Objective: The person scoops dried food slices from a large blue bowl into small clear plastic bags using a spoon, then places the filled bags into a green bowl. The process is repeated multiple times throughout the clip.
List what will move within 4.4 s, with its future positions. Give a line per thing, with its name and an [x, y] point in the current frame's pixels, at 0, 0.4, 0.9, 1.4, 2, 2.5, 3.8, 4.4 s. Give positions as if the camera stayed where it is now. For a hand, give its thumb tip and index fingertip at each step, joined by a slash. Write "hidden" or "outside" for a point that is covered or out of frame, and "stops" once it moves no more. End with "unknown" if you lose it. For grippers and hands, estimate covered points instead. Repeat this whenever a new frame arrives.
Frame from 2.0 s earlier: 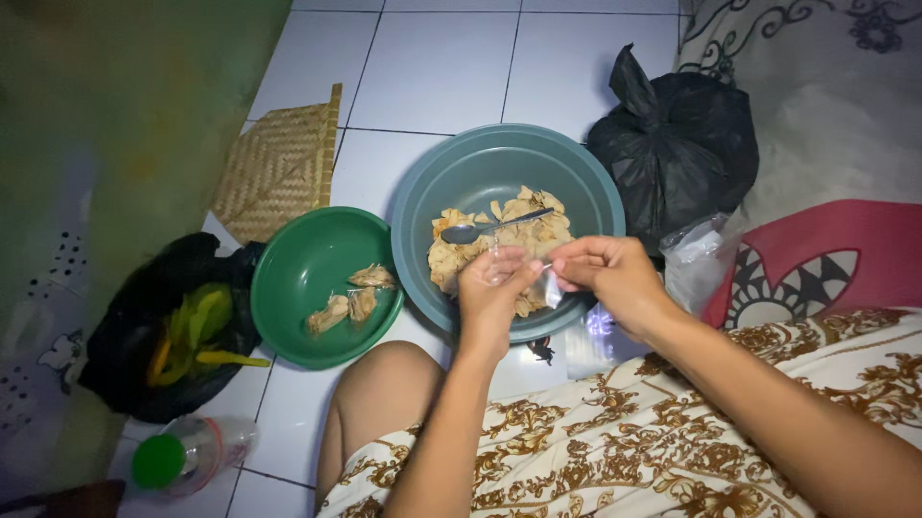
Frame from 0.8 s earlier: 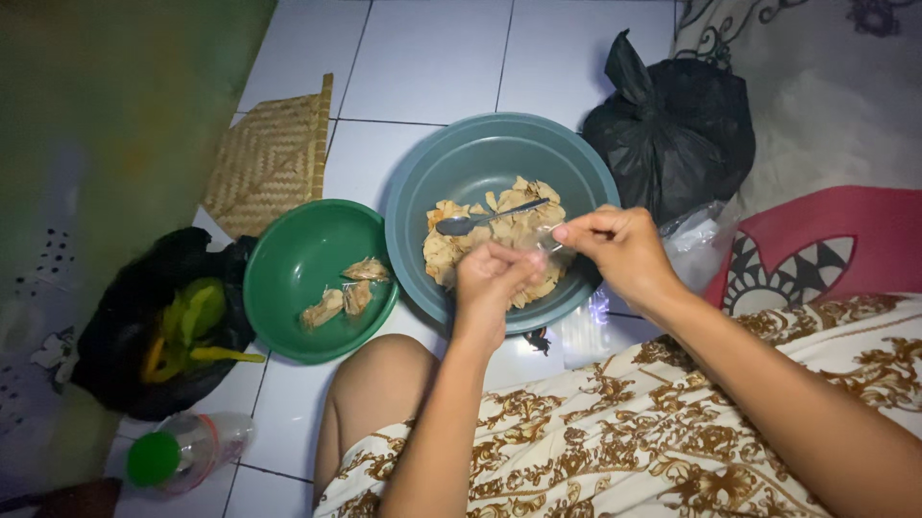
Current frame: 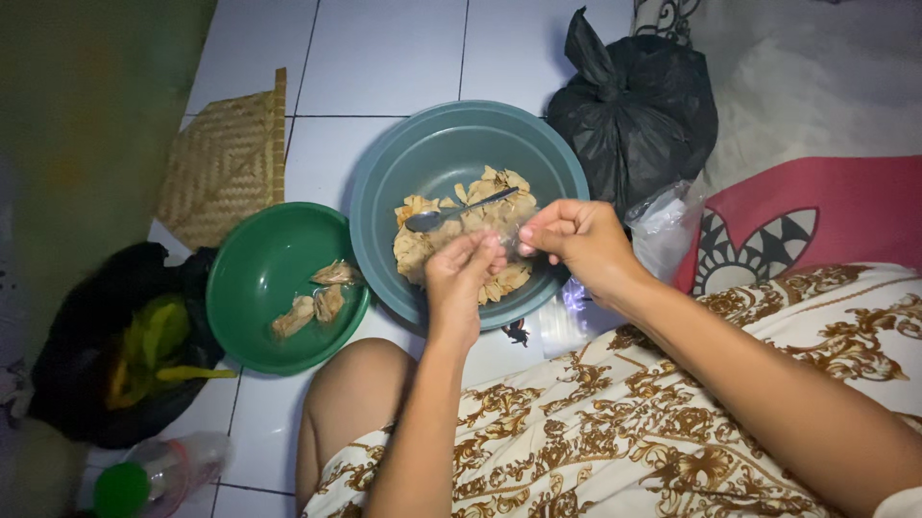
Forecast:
small clear plastic bag: [501, 230] [506, 228] [501, 242] [494, 258] [482, 242] [498, 298] [445, 264] [464, 270]
left hand: [493, 244]/[493, 236] [498, 249]/[488, 244] [507, 261]/[502, 244] [471, 245]/[475, 243] [424, 222]/[448, 231] [515, 340]/[516, 314] [418, 232]/[423, 231] [479, 324]/[471, 300]
right hand: [526, 234]/[528, 234] [547, 203]/[534, 206] [535, 213]/[509, 232] [540, 232]/[512, 240] [542, 210]/[502, 239] [511, 290]/[498, 317] [489, 255]/[469, 262] [489, 265]/[471, 266]

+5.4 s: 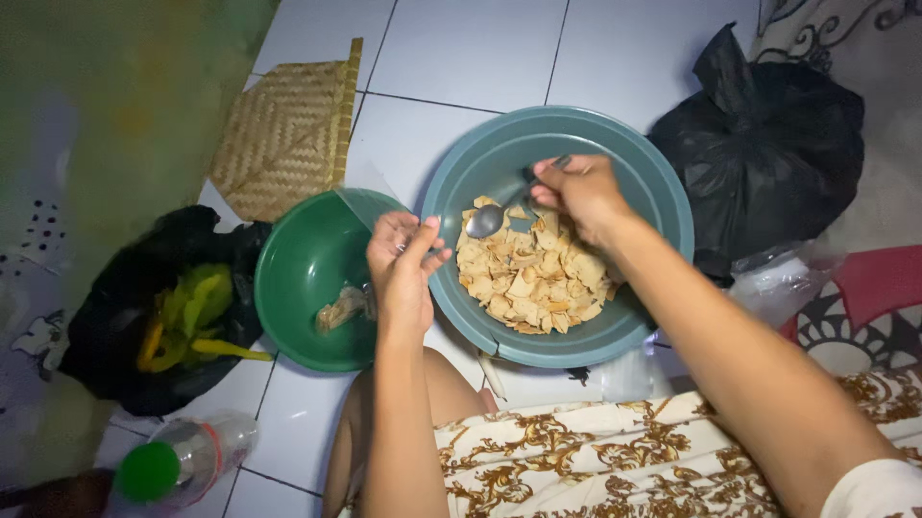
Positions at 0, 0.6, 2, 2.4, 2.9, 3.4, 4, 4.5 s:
metal spoon: [514, 199] [539, 205] [633, 164] [605, 167] [590, 135] [556, 204] [536, 216] [615, 139]
small clear plastic bag: [386, 223] [386, 218] [510, 240] [507, 249] [487, 238] [436, 230] [431, 236] [485, 240]
left hand: [433, 222]/[416, 223] [435, 231]/[414, 233] [531, 286]/[509, 264] [530, 278]/[502, 256] [514, 265]/[487, 249] [477, 236]/[445, 225] [470, 242]/[440, 230] [513, 265]/[484, 249]
right hand: [537, 164]/[534, 166] [551, 187]/[541, 197] [692, 100]/[675, 131] [639, 120]/[625, 139] [637, 97]/[623, 109] [587, 183]/[579, 188] [572, 191]/[559, 201] [690, 87]/[664, 109]

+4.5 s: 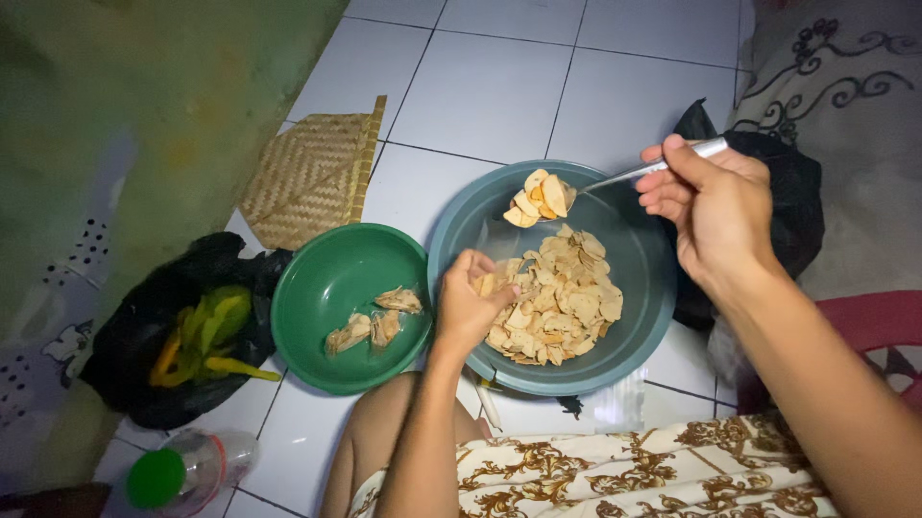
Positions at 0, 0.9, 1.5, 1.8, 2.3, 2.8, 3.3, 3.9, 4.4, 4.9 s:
metal spoon: [612, 180] [573, 178] [553, 256] [554, 265] [569, 267] [608, 226] [615, 205] [595, 215] [636, 192] [581, 245]
small clear plastic bag: [493, 265] [489, 266] [444, 260] [442, 260] [445, 259] [486, 269] [518, 288] [521, 280] [519, 273] [505, 269]
left hand: [517, 290]/[491, 273] [516, 283]/[496, 267] [484, 265]/[455, 265] [484, 265]/[455, 266] [486, 265]/[454, 262] [516, 296]/[491, 271] [543, 334]/[529, 297] [545, 324]/[535, 271] [541, 312]/[528, 270] [542, 305]/[529, 264]
right hand: [677, 139]/[656, 156] [615, 152]/[600, 163] [565, 240]/[555, 248] [565, 244]/[554, 259] [589, 238]/[577, 255] [658, 183]/[639, 199] [661, 157]/[644, 175] [620, 189]/[603, 193] [708, 157]/[686, 167] [614, 245]/[616, 211]

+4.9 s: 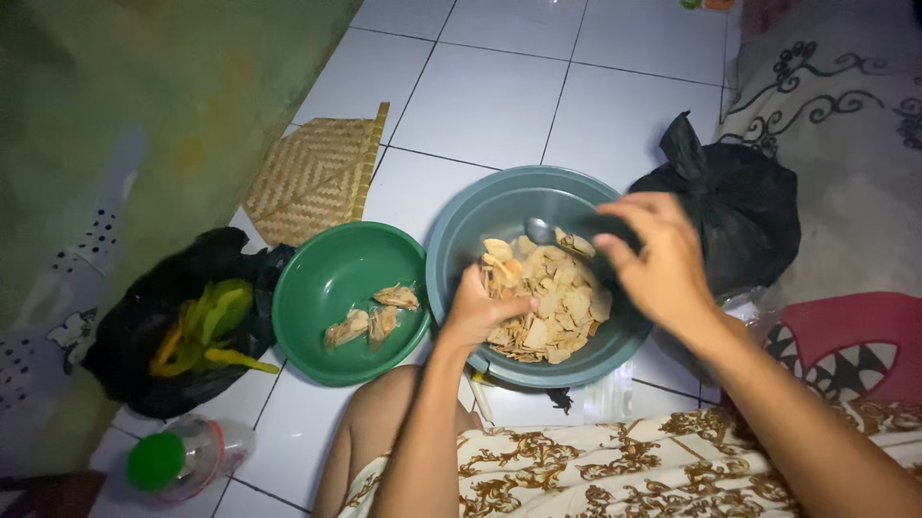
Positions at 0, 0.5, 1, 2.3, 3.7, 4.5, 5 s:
small clear plastic bag: [501, 268] [516, 257] [513, 254] [516, 263] [527, 270] [526, 285] [528, 286]
left hand: [536, 302]/[524, 264] [546, 306]/[529, 255] [549, 300]/[526, 231] [469, 238]/[524, 236] [542, 295]/[538, 272] [554, 307]/[536, 284] [554, 310]/[535, 282]
right hand: [604, 245]/[606, 214] [540, 254]/[536, 247] [535, 248]/[531, 241] [522, 242]/[511, 232] [546, 257]/[547, 249] [561, 279]/[546, 268] [554, 275]/[545, 268]

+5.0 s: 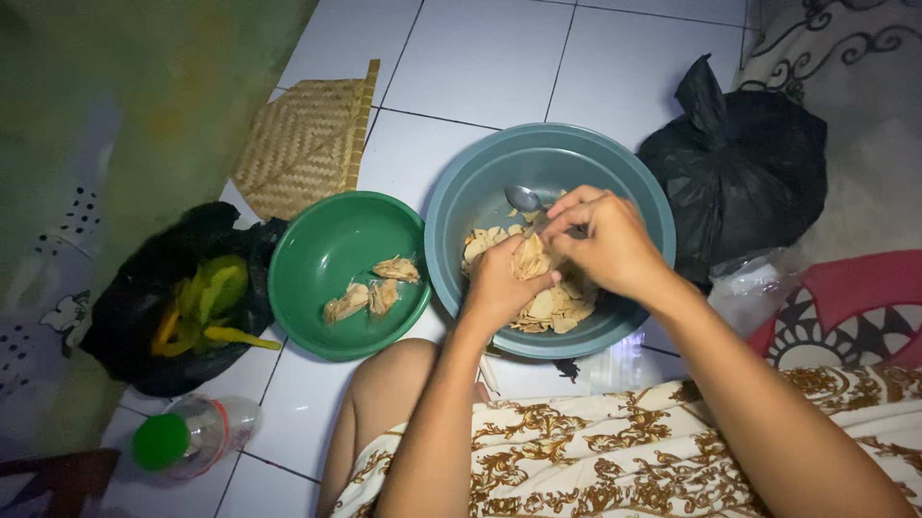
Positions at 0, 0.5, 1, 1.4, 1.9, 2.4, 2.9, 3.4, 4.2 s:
small clear plastic bag: [530, 255] [527, 248] [545, 268] [527, 272] [467, 238] [351, 243] [378, 244] [395, 243] [395, 243]
pack of clear plastic bags: [749, 291] [749, 291] [749, 291] [749, 291] [749, 291] [749, 291] [749, 291] [742, 292] [715, 312]
left hand: [558, 278]/[538, 250] [564, 279]/[545, 236] [527, 247]/[532, 250] [508, 242]/[512, 249] [490, 283]/[448, 201] [366, 250]/[359, 227] [388, 251]/[367, 227] [397, 215]/[371, 186] [565, 273]/[556, 239]
right hand: [558, 242]/[548, 235] [555, 251]/[557, 228] [556, 237]/[564, 219] [520, 306]/[521, 251] [468, 251]/[484, 249] [384, 248]/[397, 244] [607, 221]/[610, 203] [657, 327]/[674, 313] [655, 353]/[635, 359]

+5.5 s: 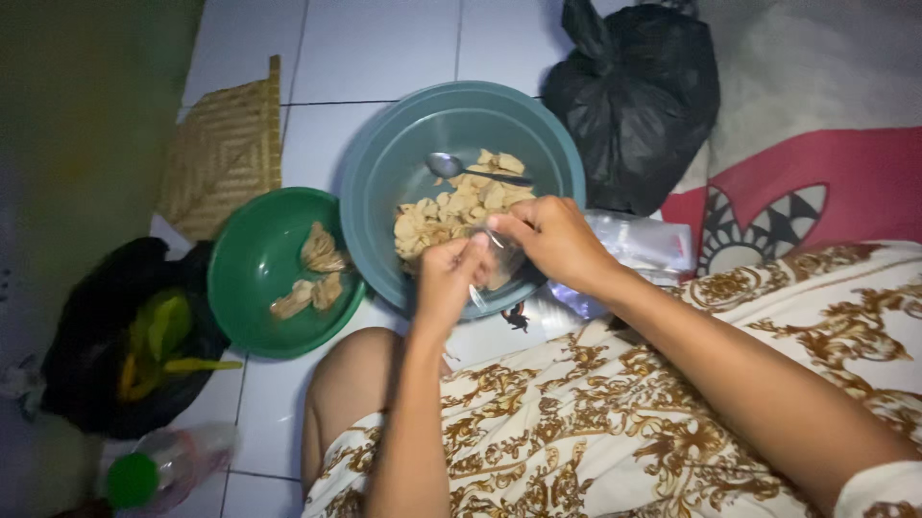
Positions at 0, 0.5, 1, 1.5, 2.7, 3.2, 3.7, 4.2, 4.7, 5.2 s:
metal spoon: [475, 173] [475, 173] [475, 173] [475, 173] [475, 173] [475, 173] [475, 173] [468, 177] [464, 158] [454, 191]
small clear plastic bag: [494, 268] [498, 265] [500, 260] [499, 251] [491, 275] [496, 290] [495, 286] [423, 228] [336, 204] [327, 203]
left hand: [485, 240]/[493, 257] [488, 239]/[491, 260] [495, 248]/[502, 248] [488, 245]/[490, 239] [508, 276]/[501, 254] [516, 313]/[530, 292] [507, 335]/[520, 310] [445, 256]/[434, 254] [378, 227]/[367, 220] [374, 231]/[363, 224]
right hand: [495, 222]/[517, 242] [497, 235]/[498, 243] [492, 222]/[503, 245] [493, 218]/[492, 217] [498, 328]/[454, 284] [496, 297]/[499, 316] [507, 322]/[483, 316] [502, 179]/[502, 176] [484, 147]/[484, 142] [447, 164]/[444, 168]

